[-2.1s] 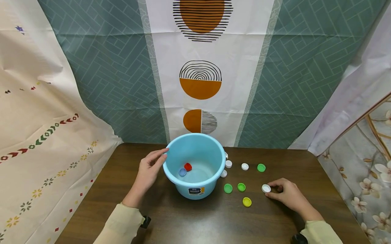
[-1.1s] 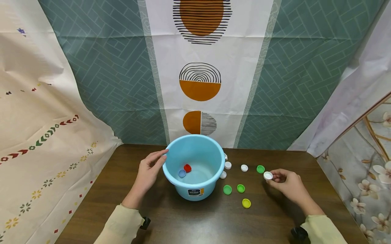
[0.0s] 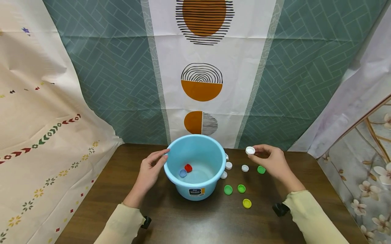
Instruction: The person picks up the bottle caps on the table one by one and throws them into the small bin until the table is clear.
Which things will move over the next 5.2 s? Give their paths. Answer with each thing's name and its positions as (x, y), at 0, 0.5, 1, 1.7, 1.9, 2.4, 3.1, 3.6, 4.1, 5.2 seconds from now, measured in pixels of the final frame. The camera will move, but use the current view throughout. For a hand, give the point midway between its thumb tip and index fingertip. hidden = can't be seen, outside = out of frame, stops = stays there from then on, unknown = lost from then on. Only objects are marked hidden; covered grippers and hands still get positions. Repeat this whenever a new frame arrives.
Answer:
white bottle cap: (250, 150) (239, 144) (227, 141) (206, 143) (201, 145) (194, 148) (209, 178) hidden hidden hidden
right hand: (249, 153) (238, 147) (226, 144) (205, 146) (200, 148) (193, 151) (193, 151) (204, 146) (232, 142) (259, 159)

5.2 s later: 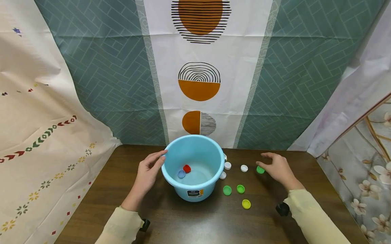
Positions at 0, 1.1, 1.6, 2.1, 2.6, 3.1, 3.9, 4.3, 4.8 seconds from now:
green bottle cap: (260, 169) (260, 169) (260, 172) (263, 170) (264, 166) (261, 160) (245, 146) (235, 142) (223, 138)
right hand: (258, 159) (257, 171) (258, 173) (260, 171) (263, 167) (259, 160) (242, 148) (233, 143) (221, 139)

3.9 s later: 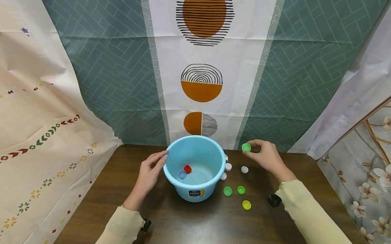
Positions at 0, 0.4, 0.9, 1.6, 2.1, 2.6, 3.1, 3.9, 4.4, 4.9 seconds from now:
green bottle cap: (246, 147) (237, 143) (225, 138) (206, 142) (199, 147) (197, 148) (195, 174) stops
right hand: (243, 149) (234, 143) (222, 140) (202, 144) (196, 148) (194, 150) (195, 150) (208, 144) (228, 144) (241, 155)

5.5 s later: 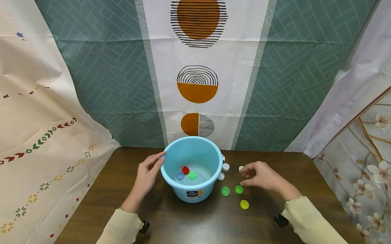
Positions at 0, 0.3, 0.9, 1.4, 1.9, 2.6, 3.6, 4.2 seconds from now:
yellow bottle cap: (244, 205) (244, 205) (244, 205) (244, 205) (244, 204) (245, 203) (255, 161) (242, 148)
right hand: (239, 179) (241, 191) (245, 204) (244, 205) (243, 206) (244, 206) (253, 162) (240, 150)

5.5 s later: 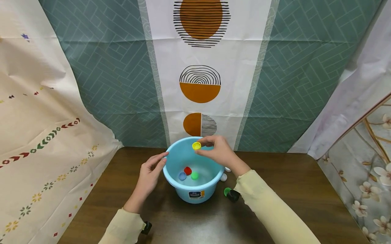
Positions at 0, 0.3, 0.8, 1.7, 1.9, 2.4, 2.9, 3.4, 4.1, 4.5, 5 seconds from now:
yellow bottle cap: (196, 146) (194, 147) (210, 178) stops
white bottle cap: (245, 170) (245, 170) (245, 170) (245, 170) (245, 170) (245, 170) (245, 170) (245, 170) (246, 169) (249, 166) (248, 161)
right hand: (194, 148) (191, 149) (195, 146) (239, 141) (246, 144) (245, 155) (243, 164) (242, 169) (243, 170) (245, 167) (245, 163)

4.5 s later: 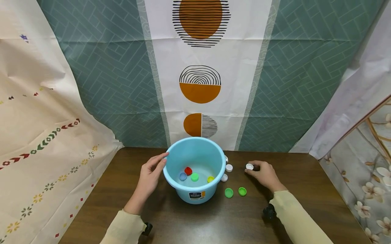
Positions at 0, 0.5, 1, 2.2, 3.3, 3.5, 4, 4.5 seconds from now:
white bottle cap: (249, 166) (249, 162) (244, 156) (220, 138) (198, 142) (195, 142) (199, 162) (202, 182)
right hand: (246, 167) (246, 163) (241, 157) (217, 140) (193, 145) (190, 146) (189, 145) (193, 143)

